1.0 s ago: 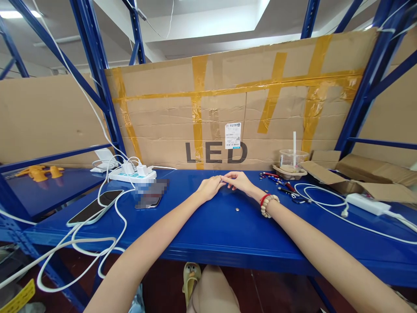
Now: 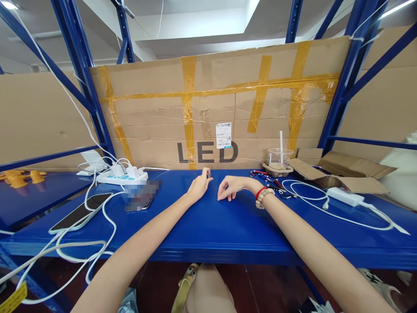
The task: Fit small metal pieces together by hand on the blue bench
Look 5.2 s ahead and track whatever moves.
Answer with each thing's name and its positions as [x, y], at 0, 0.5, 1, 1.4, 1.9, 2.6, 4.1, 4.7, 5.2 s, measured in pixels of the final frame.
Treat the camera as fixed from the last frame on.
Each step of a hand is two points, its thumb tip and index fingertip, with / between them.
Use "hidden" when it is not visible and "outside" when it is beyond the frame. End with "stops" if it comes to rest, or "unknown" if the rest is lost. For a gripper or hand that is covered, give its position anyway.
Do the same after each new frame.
small metal piece assembly: [209, 177] [211, 178] [210, 178] [211, 180] [212, 177] [211, 176] [215, 177] [215, 184] [216, 183]
small round metal piece: [218, 200] [210, 191] hidden hidden hidden hidden hidden hidden hidden
left hand: [212, 178]/[212, 174] [213, 178]/[213, 178] [212, 178]/[213, 176] [211, 179]/[213, 177] [212, 178]/[213, 178] [210, 177]/[211, 174] [215, 180]/[216, 178] [215, 183]/[214, 181] [216, 184]/[215, 186]
right hand: [220, 199]/[219, 199] [215, 192]/[215, 192] [209, 191]/[210, 191] [211, 189]/[213, 188] [214, 176]/[214, 176] [215, 174]/[212, 170] [215, 184]/[216, 186] [218, 183]/[221, 182] [219, 182]/[216, 184]

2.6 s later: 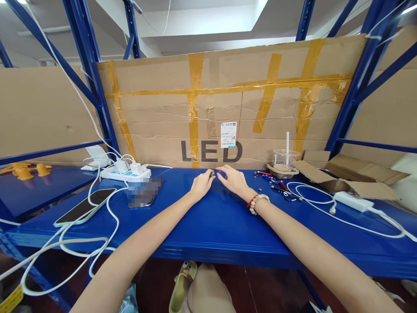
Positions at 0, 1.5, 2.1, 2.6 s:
small metal piece assembly: [214, 175] [219, 176] [218, 183] [219, 182]
left hand: [214, 176]/[214, 173] [218, 179]/[219, 177] [218, 182]/[218, 180] [220, 183]/[218, 185]
right hand: [219, 173]/[216, 169] [218, 183]/[219, 185] [222, 183]/[224, 181] [223, 182]/[220, 183]

